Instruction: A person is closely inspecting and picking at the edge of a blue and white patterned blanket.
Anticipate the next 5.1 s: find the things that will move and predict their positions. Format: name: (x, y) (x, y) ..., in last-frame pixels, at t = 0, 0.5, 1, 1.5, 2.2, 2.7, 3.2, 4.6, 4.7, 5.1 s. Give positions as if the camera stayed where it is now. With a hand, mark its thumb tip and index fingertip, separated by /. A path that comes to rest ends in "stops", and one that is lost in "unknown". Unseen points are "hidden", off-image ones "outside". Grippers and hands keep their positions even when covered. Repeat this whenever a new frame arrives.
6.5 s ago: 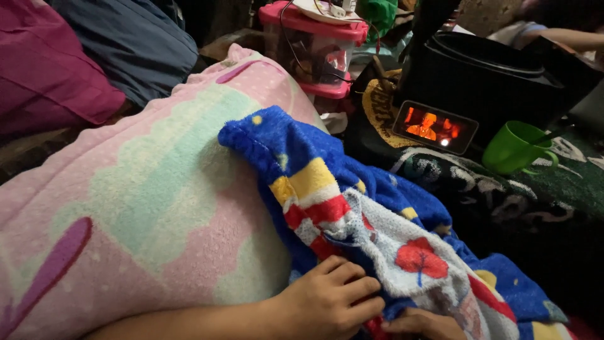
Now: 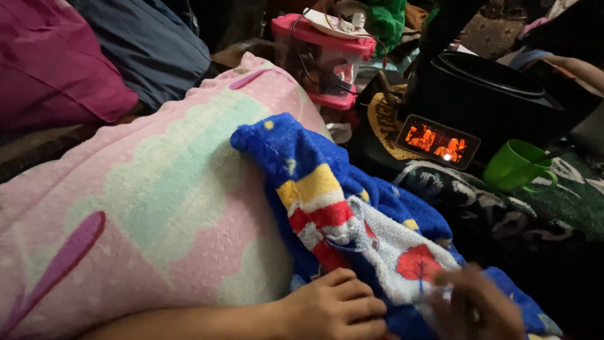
small metal tool: hidden hidden (433, 232) (419, 315) hidden hidden hidden hidden hidden hidden
left hand: (378, 321)/(380, 325) (375, 325)/(386, 328) (375, 321)/(398, 326) (374, 332)/(383, 337) (384, 325)/(351, 312) (369, 314)/(359, 312) (369, 317)/(358, 322) (369, 320)/(359, 327) stops
right hand: (428, 287)/(429, 283) (443, 238)/(434, 240) (404, 238)/(420, 218) (392, 304)/(385, 297) (380, 335)/(372, 328) outside/(387, 323) outside outside outside outside/(370, 335)

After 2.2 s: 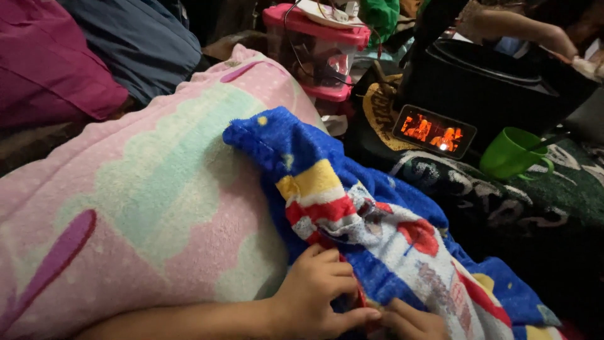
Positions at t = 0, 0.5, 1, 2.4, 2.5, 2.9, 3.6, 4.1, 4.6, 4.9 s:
left hand: (380, 317)/(347, 305) (365, 306)/(355, 305) (365, 309)/(354, 315) (365, 313)/(355, 319) (366, 312)/(352, 317) (367, 314)/(353, 318) (369, 316)/(355, 321) (368, 318)/(358, 322) (371, 304)/(341, 309) (362, 312)/(346, 308)
right hand: (377, 326)/(369, 320) outside/(384, 314) outside/(368, 339) (392, 335)/(374, 337) (394, 339)/(373, 336) (390, 334)/(367, 326) (384, 335)/(371, 334) (396, 330)/(376, 324) (391, 335)/(371, 317) outside/(367, 320)

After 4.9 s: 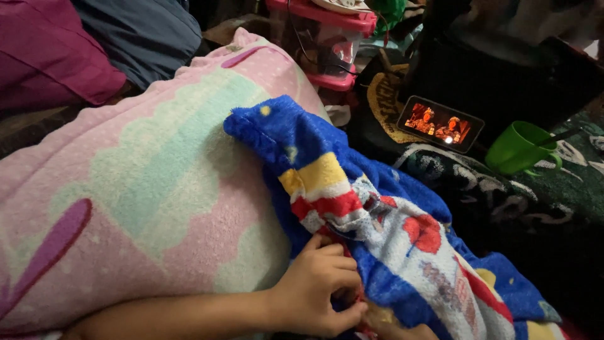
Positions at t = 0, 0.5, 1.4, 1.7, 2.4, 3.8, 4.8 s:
left hand: (365, 308)/(349, 304) (362, 300)/(351, 305) (365, 306)/(352, 312) (360, 305)/(352, 314) (366, 308)/(342, 299) (364, 293)/(357, 297) (365, 294)/(356, 297)
right hand: (382, 337)/(367, 313) (389, 327)/(371, 326) (380, 321)/(368, 329) (389, 319)/(367, 312) (368, 334)/(364, 305) (407, 313)/(373, 296) (388, 319)/(370, 307)

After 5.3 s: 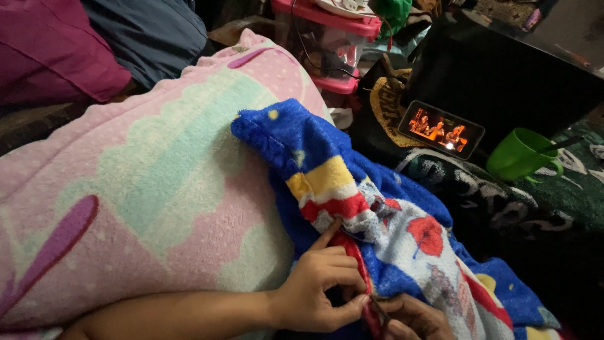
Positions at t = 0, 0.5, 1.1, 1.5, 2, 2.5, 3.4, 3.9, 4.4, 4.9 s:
small metal tool: (380, 314) (380, 310) (384, 317) (381, 316) (385, 310) (384, 334) (383, 325) (382, 320) (386, 325) (382, 320)
right hand: (388, 321)/(373, 311) (386, 320)/(376, 309) (391, 326)/(374, 310) (385, 324)/(375, 311) (394, 317)/(382, 311) (401, 329)/(383, 305) (382, 332)/(370, 307) (382, 335)/(375, 312) outside/(381, 322) (383, 335)/(380, 320)

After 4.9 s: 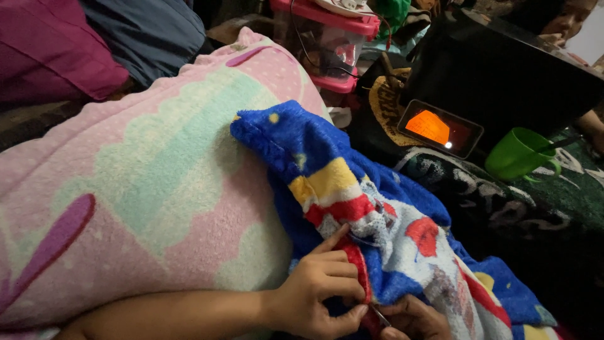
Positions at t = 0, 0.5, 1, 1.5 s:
small metal tool: (381, 318) (383, 319) (383, 337) (379, 338)
left hand: (365, 303)/(356, 307) (372, 304)/(365, 309) (381, 308)/(370, 311) (387, 312)/(373, 314)

